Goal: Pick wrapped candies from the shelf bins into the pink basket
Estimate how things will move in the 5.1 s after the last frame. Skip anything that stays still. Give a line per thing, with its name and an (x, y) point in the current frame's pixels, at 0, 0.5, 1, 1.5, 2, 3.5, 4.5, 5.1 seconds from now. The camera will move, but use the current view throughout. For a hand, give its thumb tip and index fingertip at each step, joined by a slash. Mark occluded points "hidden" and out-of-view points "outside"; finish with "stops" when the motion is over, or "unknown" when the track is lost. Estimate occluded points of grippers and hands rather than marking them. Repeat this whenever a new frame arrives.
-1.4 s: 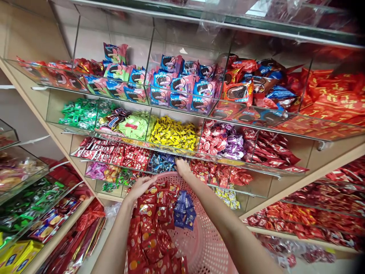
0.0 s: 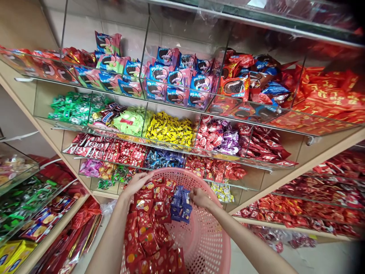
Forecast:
blue wrapped candy: hidden hidden hidden hidden hidden hidden (172, 158) (177, 165)
right hand: (191, 196)/(192, 199) (189, 195)/(191, 198) (190, 189)/(190, 195) (177, 167)/(175, 166) (174, 159)/(172, 160) unknown

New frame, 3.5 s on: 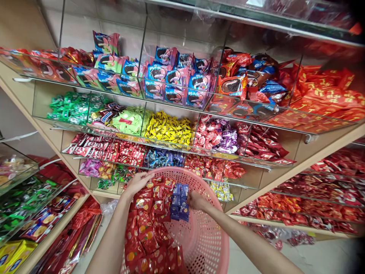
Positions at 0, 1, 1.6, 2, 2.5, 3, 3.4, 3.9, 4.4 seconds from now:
blue wrapped candy: hidden (171, 157) (176, 164) (179, 186) (178, 184) hidden hidden hidden hidden

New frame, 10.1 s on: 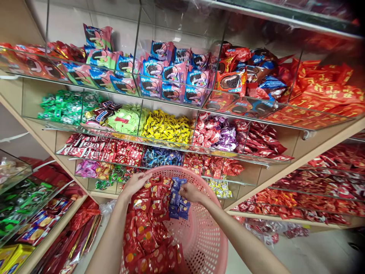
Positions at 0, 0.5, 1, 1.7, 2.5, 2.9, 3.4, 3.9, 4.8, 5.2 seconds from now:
pink plastic basket: (174, 226) (174, 225) (174, 226) (174, 224) (175, 218) stops
blue wrapped candy: hidden hidden hidden hidden hidden (176, 165) (176, 181) (175, 181) hidden hidden
right hand: (181, 194)/(184, 198) (182, 191)/(183, 191) (173, 207)/(175, 198) (171, 182)/(175, 178) (173, 156)/(170, 156) (175, 167)/(175, 166) (176, 179)/(179, 178) (174, 181)/(177, 180) (171, 157)/(168, 156) unknown

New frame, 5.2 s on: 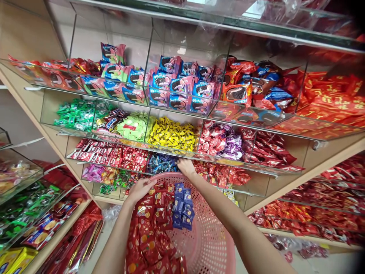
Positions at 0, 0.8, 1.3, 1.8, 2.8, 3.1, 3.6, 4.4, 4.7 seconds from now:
blue wrapped candy: hidden hidden hidden hidden hidden (183, 169) (186, 207) (180, 205) (175, 206)

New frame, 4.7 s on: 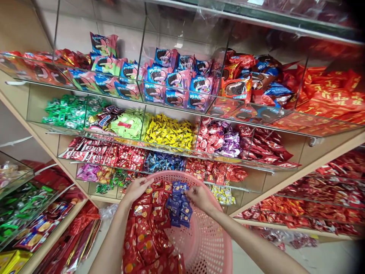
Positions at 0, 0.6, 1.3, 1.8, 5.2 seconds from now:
blue wrapped candy: hidden hidden (178, 189) (177, 197) hidden
right hand: (184, 190)/(190, 197) (176, 164)/(174, 163) (182, 194)/(183, 196) (183, 201)/(183, 203) (178, 166)/(178, 168)

